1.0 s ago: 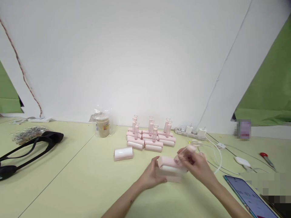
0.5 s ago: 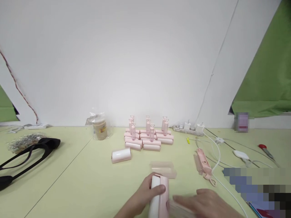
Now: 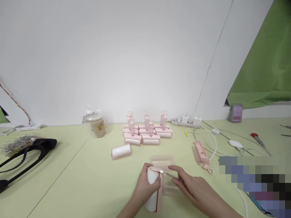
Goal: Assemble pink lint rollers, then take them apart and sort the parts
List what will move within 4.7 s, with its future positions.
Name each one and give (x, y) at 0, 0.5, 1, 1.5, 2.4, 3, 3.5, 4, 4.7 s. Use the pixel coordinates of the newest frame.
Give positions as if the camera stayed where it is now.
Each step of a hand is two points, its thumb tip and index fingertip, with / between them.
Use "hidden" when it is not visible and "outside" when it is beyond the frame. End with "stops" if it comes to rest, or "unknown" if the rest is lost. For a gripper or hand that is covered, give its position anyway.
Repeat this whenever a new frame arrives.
small metal screwdriver: (170, 176) (166, 180) (174, 177) (198, 172) (200, 174) (213, 169) (176, 166) (187, 162) (174, 164)
white lint roll: (152, 189) (154, 191) (163, 188) (186, 181) (194, 186) (188, 195) (169, 189) (150, 178) (156, 172)
pink roller frame: (161, 191) (160, 193) (173, 192) (204, 184) (209, 183) (207, 194) (192, 193) (200, 188) (222, 192)
clear roller handle: (173, 191) hidden hidden hidden hidden (203, 184) (190, 189) (205, 185) (223, 187)
left hand: (160, 178)/(155, 170) (161, 180)/(157, 171) (170, 175)/(166, 171) (192, 168)/(183, 164) (198, 173)/(186, 167) (192, 180)/(183, 172) (173, 179)/(166, 176) (153, 161)/(149, 160) (161, 157)/(161, 159)
right hand: (177, 179)/(171, 173) (172, 181)/(176, 189) (180, 179)/(178, 183) (200, 174)/(200, 181) (200, 174)/(201, 181) (202, 178)/(200, 172) (172, 169)/(167, 170) (183, 162)/(183, 161) (178, 164)/(176, 170)

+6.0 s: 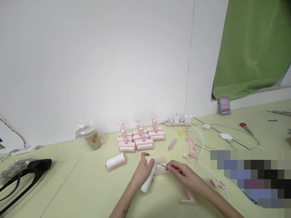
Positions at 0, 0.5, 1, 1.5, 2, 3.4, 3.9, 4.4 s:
small metal screwdriver: (166, 167) (169, 166) (163, 138) (172, 139) (180, 141) hidden hidden (161, 154)
white lint roll: (148, 177) (148, 178) (155, 151) (149, 144) (158, 156) (111, 166) stops
pink roller frame: (189, 193) (189, 193) (189, 193) (189, 193) (189, 193) (142, 184) hidden hidden
round pink end cap: hidden (154, 161) (159, 169) (159, 169) (159, 169) hidden hidden hidden
left hand: (152, 159)/(150, 156) (153, 160)/(151, 159) (159, 153)/(156, 146) (156, 141)/(150, 136) (162, 159)/(160, 148) (148, 189)/(154, 181) unknown
right hand: (168, 166)/(168, 174) (170, 165)/(171, 173) (165, 135)/(165, 133) (155, 160)/(153, 145) (178, 137)/(174, 138) (158, 194)/(160, 191) (154, 192)/(154, 196) (165, 158)/(159, 153)

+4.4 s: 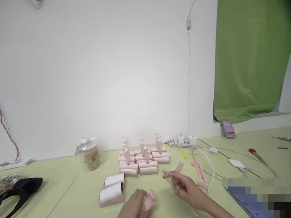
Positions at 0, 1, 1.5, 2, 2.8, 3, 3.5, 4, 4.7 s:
small metal screwdriver: (169, 180) (167, 197) (178, 190) (189, 182) (165, 184) (189, 166) (207, 173) (195, 169) (178, 164)
pink roller frame: hidden (156, 191) (159, 195) (159, 195) (165, 189) (189, 174) (211, 182) (213, 189) (213, 189)
clear roller handle: hidden (154, 217) hidden hidden (151, 189) (160, 178) (180, 168) (181, 171) (181, 171)
right hand: (173, 186)/(167, 179) (168, 196)/(173, 210) outside (189, 190)/(183, 186) (164, 186)/(167, 189) (184, 168)/(188, 173) (204, 174)/(207, 173) (201, 173)/(189, 163) (175, 166)/(178, 167)

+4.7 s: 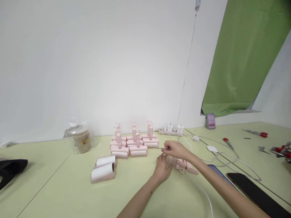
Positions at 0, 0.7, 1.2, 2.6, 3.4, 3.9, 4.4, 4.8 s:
small metal screwdriver: (166, 148) (165, 147) (164, 147) (157, 181) (152, 180) (155, 182) (155, 181) (157, 168)
white lint roll: (138, 153) (149, 177) (148, 150) (142, 196) (138, 188) (135, 184) (135, 183) (140, 168)
translucent pink roller cover: hidden (149, 180) (146, 167) stops
pink roller frame: (138, 148) (148, 171) (150, 146) (149, 202) (148, 191) (144, 192) stops
clear roller handle: (138, 140) (148, 160) (168, 146) (161, 199) (156, 198) (149, 183) stops
pink hanging loop plug: (138, 131) (148, 150) (180, 146) hidden hidden hidden hidden hidden
left hand: (172, 166)/(169, 155) (145, 179)/(133, 159) (142, 172)/(133, 158) (150, 185)/(149, 182) (147, 182)/(140, 179) (142, 177)/(136, 178) (142, 178)/(136, 179) (146, 167)/(141, 166)
right hand: (164, 150)/(165, 151) (152, 178)/(151, 163) (161, 148)/(157, 147) (161, 183)/(154, 179) (156, 183)/(148, 177) (157, 185)/(150, 180) (158, 183)/(151, 178) (162, 172)/(155, 165)

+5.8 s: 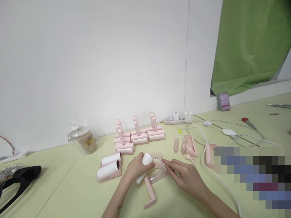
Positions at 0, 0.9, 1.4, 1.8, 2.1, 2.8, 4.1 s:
small metal screwdriver: (166, 165) (165, 166) (167, 160) (159, 167) (146, 171) (151, 153) (156, 127)
white lint roll: (145, 165) (145, 165) (144, 162) (136, 154) (123, 150) (126, 148) (143, 143)
translucent pink roller cover: (157, 160) (157, 160) (157, 160) (157, 160) (147, 160) (152, 160) (152, 160)
left hand: (153, 163)/(147, 162) (151, 165)/(147, 163) (151, 161)/(145, 161) (143, 149)/(137, 149) (131, 141)/(127, 143) (127, 133)/(126, 134) (141, 133)/(136, 131)
right hand: (169, 166)/(161, 160) (168, 167)/(161, 162) (171, 160)/(165, 157) (159, 167)/(159, 169) (148, 175)/(153, 174) (153, 155)/(152, 156) (155, 127)/(150, 128)

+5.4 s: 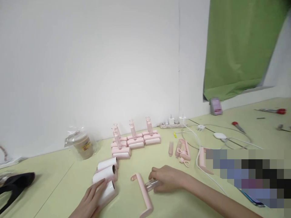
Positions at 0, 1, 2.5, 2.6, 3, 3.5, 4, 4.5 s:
small metal screwdriver: (152, 182) (191, 169) (194, 159) hidden hidden hidden hidden hidden
pink roller frame: (144, 194) (129, 187) (143, 181) (143, 180) (163, 165) (194, 156) (192, 159) (192, 159)
clear roller handle: (153, 185) hidden hidden (136, 183) (162, 163) (167, 155) (172, 149) (175, 151)
left hand: (97, 204)/(108, 183) (140, 194)/(136, 177) unknown
right hand: (158, 193)/(151, 184) (181, 170)/(179, 169) (192, 154)/(182, 154) (181, 158)/(171, 156) (187, 159)/(180, 157) unknown

